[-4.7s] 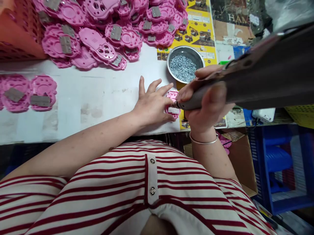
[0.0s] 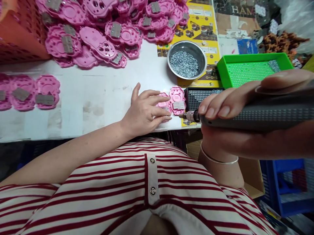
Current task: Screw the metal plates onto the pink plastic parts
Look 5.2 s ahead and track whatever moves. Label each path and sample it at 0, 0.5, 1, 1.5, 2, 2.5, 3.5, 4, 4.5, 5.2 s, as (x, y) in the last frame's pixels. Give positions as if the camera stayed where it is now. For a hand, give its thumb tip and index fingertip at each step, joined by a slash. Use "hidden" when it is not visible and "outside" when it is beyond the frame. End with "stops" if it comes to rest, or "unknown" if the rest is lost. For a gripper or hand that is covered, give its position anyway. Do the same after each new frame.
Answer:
grey electric screwdriver: hidden hidden (248, 91) (244, 81) (238, 71) (235, 56) (245, 103) (241, 98) (241, 96) (244, 99)
left hand: (171, 116)/(168, 116) (165, 112)/(167, 115) (164, 112)/(166, 114) (164, 112)/(170, 115) (165, 112)/(169, 115) (165, 111)/(169, 114) (167, 111)/(168, 115) (168, 122)/(167, 103) (166, 119)/(165, 110) (169, 121)/(168, 109)

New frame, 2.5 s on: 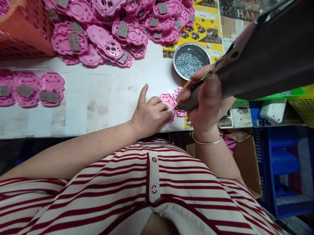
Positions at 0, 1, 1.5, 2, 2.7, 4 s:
grey electric screwdriver: (248, 64) (258, 110) (254, 106) (252, 103) (255, 106) (251, 87)
left hand: (169, 112)/(172, 115) (170, 112)/(171, 116) (171, 124)/(171, 104) (170, 120)/(169, 111) (172, 122)/(171, 111) (168, 119)/(169, 113)
right hand: (198, 77)/(184, 73) (247, 115)/(218, 90) (249, 104)/(223, 89) (233, 107)/(207, 88) (248, 102)/(228, 82) (204, 102)/(193, 92)

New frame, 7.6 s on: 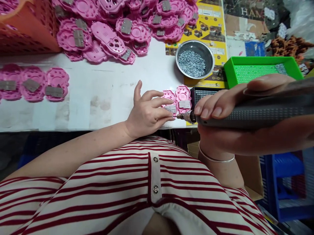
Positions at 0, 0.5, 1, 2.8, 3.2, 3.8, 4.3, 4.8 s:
grey electric screwdriver: (258, 110) (256, 109) (250, 95) (256, 98) (247, 77) (258, 77) (270, 77) (309, 127)
left hand: (175, 117)/(171, 117) (174, 116)/(170, 117) (171, 117)/(168, 118) (172, 120)/(171, 104) (171, 118)/(171, 107) (171, 117)/(169, 109) (172, 118)/(170, 107) (184, 114)/(186, 94)

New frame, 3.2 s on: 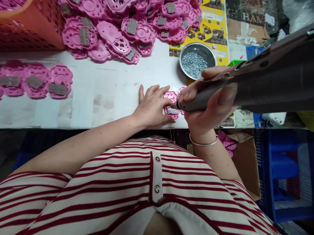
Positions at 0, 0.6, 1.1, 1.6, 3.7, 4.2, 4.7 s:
grey electric screwdriver: (253, 82) (264, 82) (276, 83) (310, 131) hidden hidden (256, 122)
pink plastic part with metal plate: (60, 82) (60, 82) (60, 82) (60, 82) (55, 67) (77, 76) (154, 101)
pink plastic part with metal plate: (36, 81) (36, 81) (36, 81) (36, 81) (3, 63) (36, 70) (138, 92)
pink plastic part with metal plate: (13, 79) (13, 79) (13, 79) (13, 79) outside outside (120, 83)
left hand: (173, 119)/(173, 108) (173, 118)/(171, 109) (174, 119)/(172, 108) (186, 115)/(188, 95) (78, 83)/(72, 65) (97, 89)/(89, 71) (156, 117)/(156, 96)

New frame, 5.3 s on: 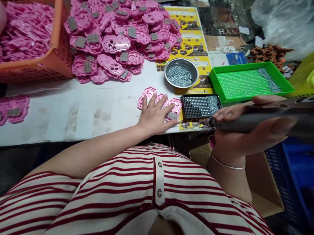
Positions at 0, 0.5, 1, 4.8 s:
grey electric screwdriver: (265, 120) (268, 97) (254, 91) hidden
left hand: (178, 121)/(173, 105) (174, 122)/(175, 111) (173, 121)/(174, 114) (172, 112)/(173, 116)
right hand: (274, 110)/(258, 99) (271, 92)/(248, 83) (250, 85)/(234, 79) unknown

